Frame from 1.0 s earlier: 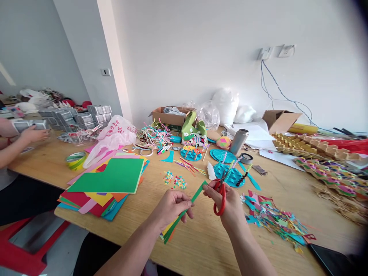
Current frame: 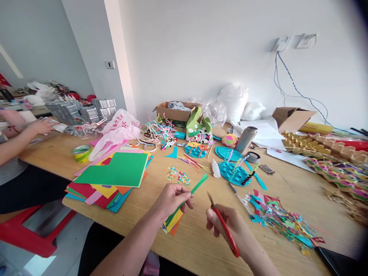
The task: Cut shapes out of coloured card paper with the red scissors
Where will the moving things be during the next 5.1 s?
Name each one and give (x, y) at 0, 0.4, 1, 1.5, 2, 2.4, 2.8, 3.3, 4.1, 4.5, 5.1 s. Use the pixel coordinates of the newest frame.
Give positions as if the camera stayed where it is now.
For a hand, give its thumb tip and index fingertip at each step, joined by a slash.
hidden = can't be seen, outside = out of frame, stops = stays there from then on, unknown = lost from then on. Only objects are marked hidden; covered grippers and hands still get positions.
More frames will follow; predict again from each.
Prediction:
red scissors: (223, 224) (211, 228) (210, 229) (212, 228) (210, 228) (230, 214) (235, 200) (235, 199) (213, 232) (213, 232) (218, 234)
green paper strip: (188, 196) (190, 199) (191, 200) (192, 202) (192, 200) (192, 198) (196, 203) (196, 204) (194, 201) (196, 201) (198, 205)
left hand: (194, 194)/(193, 200) (195, 197)/(194, 202) (195, 199)/(195, 204) (197, 200)/(197, 204) (198, 200)/(196, 204) (196, 198)/(194, 204) (199, 203)/(196, 209) (200, 204)/(197, 210) (198, 200)/(197, 206) (200, 201)/(198, 208) (201, 207)/(198, 212)
right hand: (204, 210)/(208, 223) (195, 219)/(204, 234) (193, 220)/(204, 232) (194, 219)/(205, 232) (195, 219)/(205, 233) (208, 201)/(212, 210) (215, 189)/(220, 191) (215, 187)/(221, 190) (195, 223)/(203, 234) (195, 223)/(206, 237) (198, 227)/(212, 240)

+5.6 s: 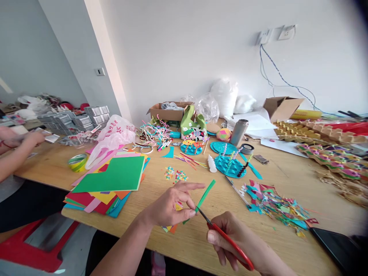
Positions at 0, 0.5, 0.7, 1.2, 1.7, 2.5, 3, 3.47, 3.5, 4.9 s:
red scissors: (223, 236) (224, 238) (226, 239) (227, 236) (219, 201) (235, 187) (228, 189) (227, 190) (226, 190) (226, 185)
green paper strip: (198, 206) (199, 208) (199, 209) (197, 207) (184, 205) (191, 144) (193, 160) (189, 158) stops
stack of small coloured cards: (171, 227) (171, 227) (171, 227) (171, 227) (171, 227) (171, 227) (171, 227) (171, 227) (171, 227) (173, 216)
left hand: (196, 215)/(197, 218) (197, 218)/(196, 221) (196, 218)/(196, 222) (195, 213)/(197, 215) (185, 185)/(186, 186) (189, 149)/(191, 145) (184, 149)/(185, 152) (179, 154)/(178, 149) (178, 154)/(177, 149) (173, 219)/(176, 200)
right hand: (203, 237)/(220, 252) (205, 239)/(222, 256) (207, 241)/(224, 260) (209, 234)/(221, 253) (200, 196)/(203, 192) (221, 178)/(224, 182) (217, 181)/(221, 186) (217, 181)/(221, 186) (217, 181)/(221, 186) (222, 181)/(225, 185)

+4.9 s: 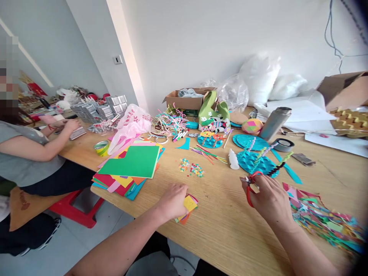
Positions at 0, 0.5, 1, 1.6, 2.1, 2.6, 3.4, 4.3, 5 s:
red scissors: (251, 186) (248, 189) (246, 193) (246, 189) (247, 190) (223, 186) (238, 185) (234, 200) (235, 200)
stack of small coloured cards: (186, 209) (186, 211) (193, 195) (214, 176) (215, 178) (218, 168) stops
small yellow card with drawn outline: (189, 204) (189, 206) (192, 191) (214, 169) (215, 175) (208, 164) (216, 171) (215, 168) (213, 171)
left hand: (186, 211)/(190, 193) (186, 212)/(188, 200) (199, 197)/(197, 184) (218, 176)/(215, 167) (216, 168)/(217, 168) (207, 158)/(206, 158) (221, 178)/(222, 177) (220, 173)/(221, 173) (222, 176)/(222, 178)
right hand: (246, 181)/(250, 186) (241, 182)/(247, 186) (235, 183)/(240, 187) (235, 180)/(238, 183) (237, 179)/(239, 184) (221, 181)/(222, 185) (223, 176)/(227, 180) (220, 186)/(221, 203) (221, 184)/(220, 202)

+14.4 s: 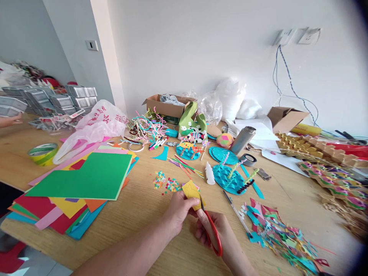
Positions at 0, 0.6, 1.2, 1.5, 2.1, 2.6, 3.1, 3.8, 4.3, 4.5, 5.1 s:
small yellow card with drawn outline: (192, 193) (192, 194) (192, 194) (192, 194) (192, 195) (193, 196) (194, 197) (194, 198) (195, 200) stops
left hand: (201, 201)/(200, 201) (200, 201)/(199, 199) (200, 201)/(199, 198) (200, 201)/(200, 199) (200, 201)/(200, 198) (201, 201)/(200, 198) (201, 201)/(201, 200) (200, 196)/(197, 191) (198, 196)/(197, 190) (199, 200)/(197, 193) (199, 199)/(199, 194)

